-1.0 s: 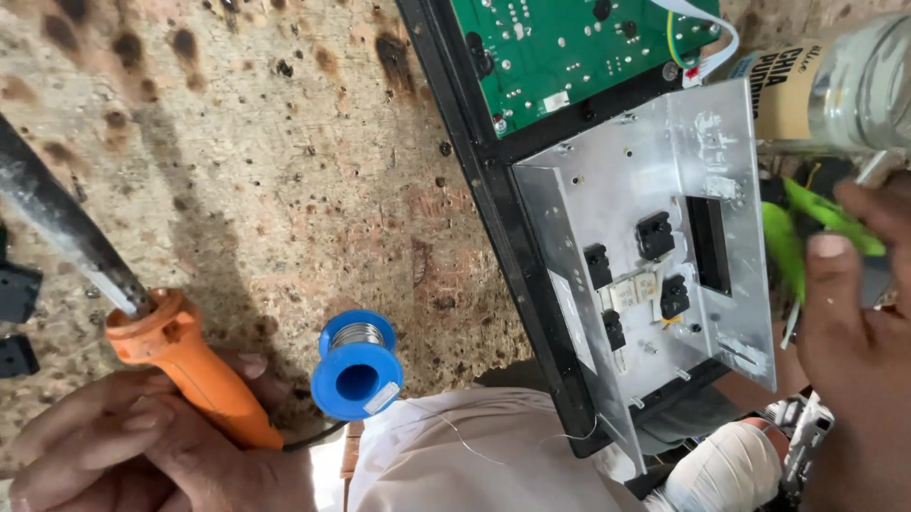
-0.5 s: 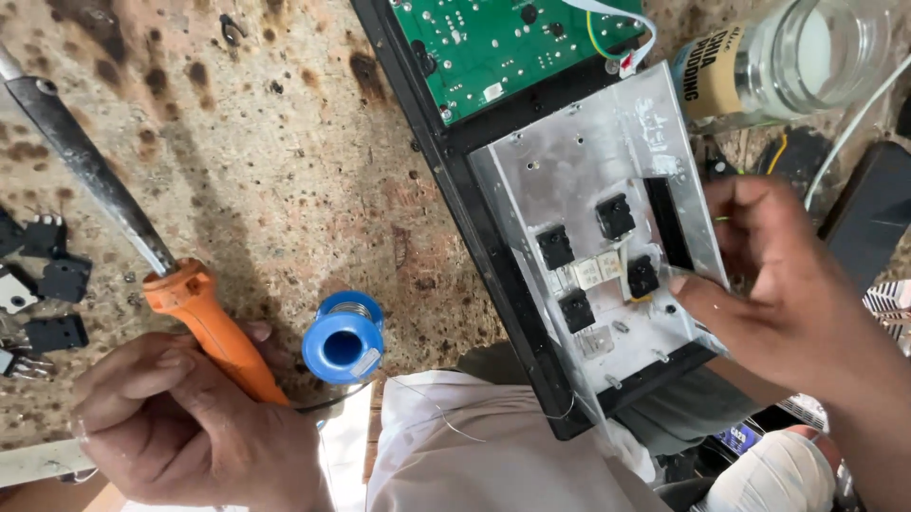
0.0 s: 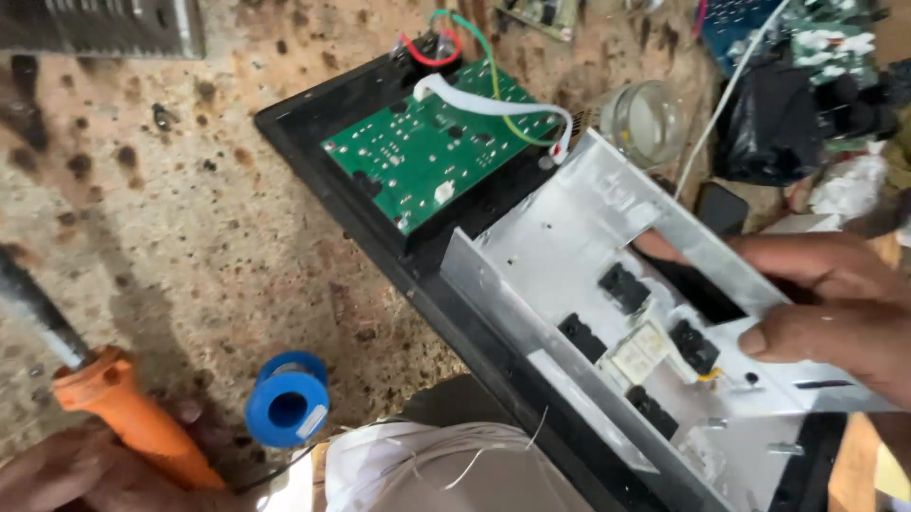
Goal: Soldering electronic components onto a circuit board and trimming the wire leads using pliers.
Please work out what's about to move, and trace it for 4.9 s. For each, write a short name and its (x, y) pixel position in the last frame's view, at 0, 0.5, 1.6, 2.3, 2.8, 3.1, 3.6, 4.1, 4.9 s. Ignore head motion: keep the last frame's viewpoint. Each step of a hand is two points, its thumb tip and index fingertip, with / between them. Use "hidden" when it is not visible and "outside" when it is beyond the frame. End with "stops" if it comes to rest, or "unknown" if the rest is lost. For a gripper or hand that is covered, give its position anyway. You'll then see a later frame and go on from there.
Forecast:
black amplifier panel with green circuit board and aluminium bracket: (548, 263) (548, 247) (595, 208) outside (828, 140) (649, 215) (507, 233) (503, 219) (560, 262)
orange-handled soldering iron: (94, 378) (106, 360) (125, 341) (134, 362) (151, 345) (130, 381) (125, 374) (118, 362) outside
left hand: (125, 417)/(113, 418) (83, 431)/(106, 447) (103, 429)/(130, 439) (95, 443)/(144, 451) (102, 440)/(130, 429) (110, 460)/(142, 476) (98, 457)/(131, 473) (104, 452)/(125, 481) outside
right hand: (742, 339)/(661, 255) (649, 373)/(621, 342) (708, 387)/(731, 310) (756, 329)/(821, 295) (738, 279)/(753, 244) (677, 381)/(708, 290) (598, 335)/(588, 254) (598, 292)/(599, 251) (581, 505)/outside

